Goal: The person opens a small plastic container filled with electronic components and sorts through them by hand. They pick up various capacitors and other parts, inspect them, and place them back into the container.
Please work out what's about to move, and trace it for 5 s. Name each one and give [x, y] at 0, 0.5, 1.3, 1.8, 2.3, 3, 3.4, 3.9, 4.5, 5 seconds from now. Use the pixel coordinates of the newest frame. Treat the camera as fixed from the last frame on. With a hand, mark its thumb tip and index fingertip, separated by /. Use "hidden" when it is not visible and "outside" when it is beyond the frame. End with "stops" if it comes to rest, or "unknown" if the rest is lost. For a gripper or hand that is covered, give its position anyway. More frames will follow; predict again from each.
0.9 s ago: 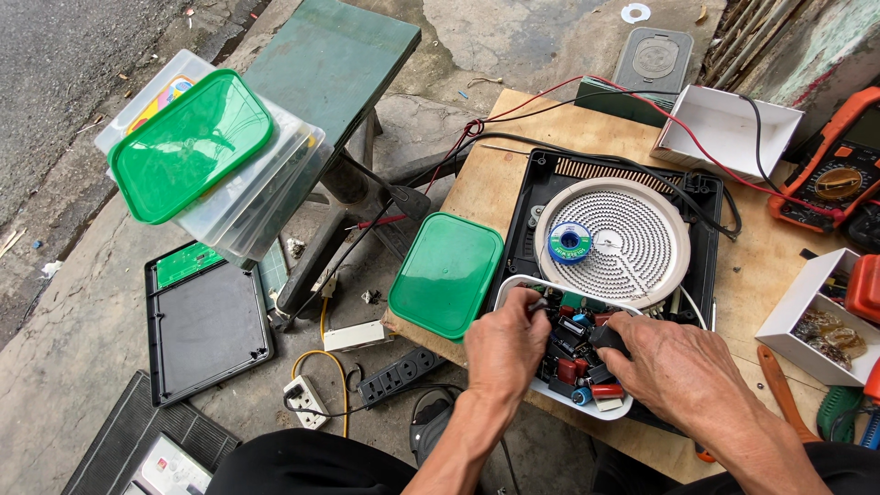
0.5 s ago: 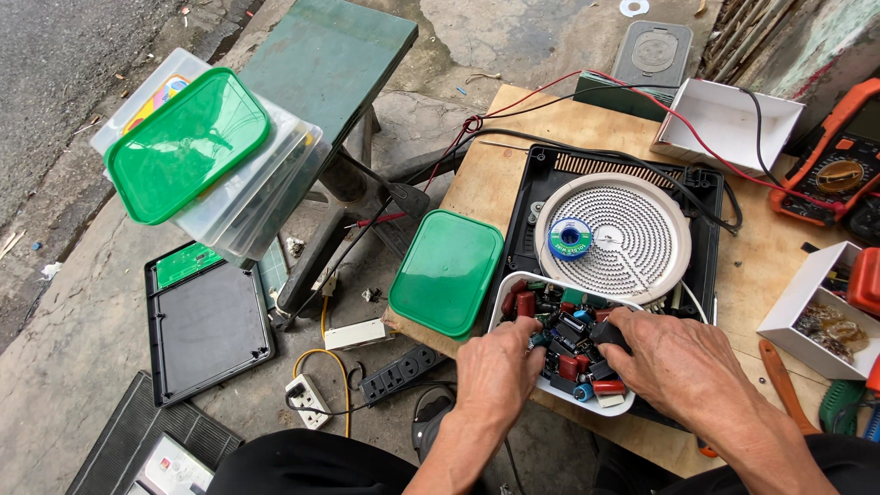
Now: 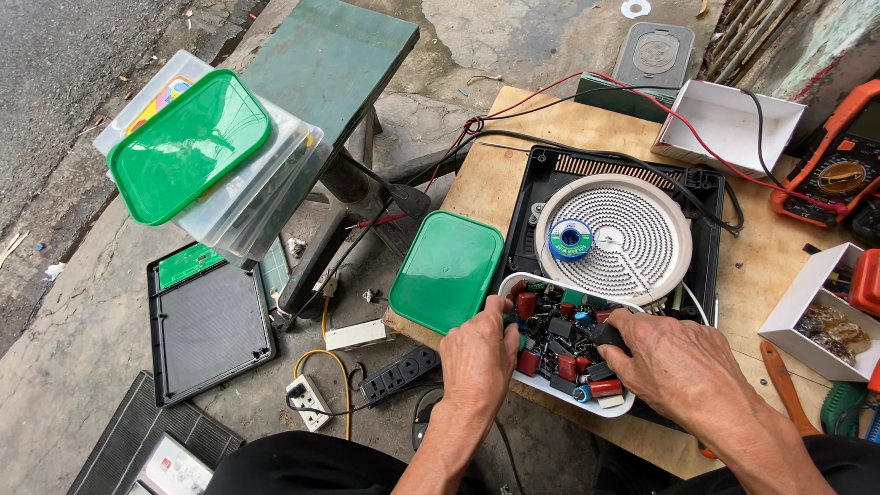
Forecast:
small dark blue cylindrical capacitor: hidden hidden hidden hidden [551, 342] [535, 342] [534, 343] [533, 341] [525, 337] [506, 344]
left hand: [511, 331]/[503, 308] [556, 359]/[570, 319] [521, 345]/[511, 326] [550, 357]/[540, 347] [554, 346]/[543, 337] [528, 353]/[533, 340] [528, 353]/[533, 341] [527, 352]/[533, 340] [520, 348]/[524, 336] [517, 355]/[507, 335]

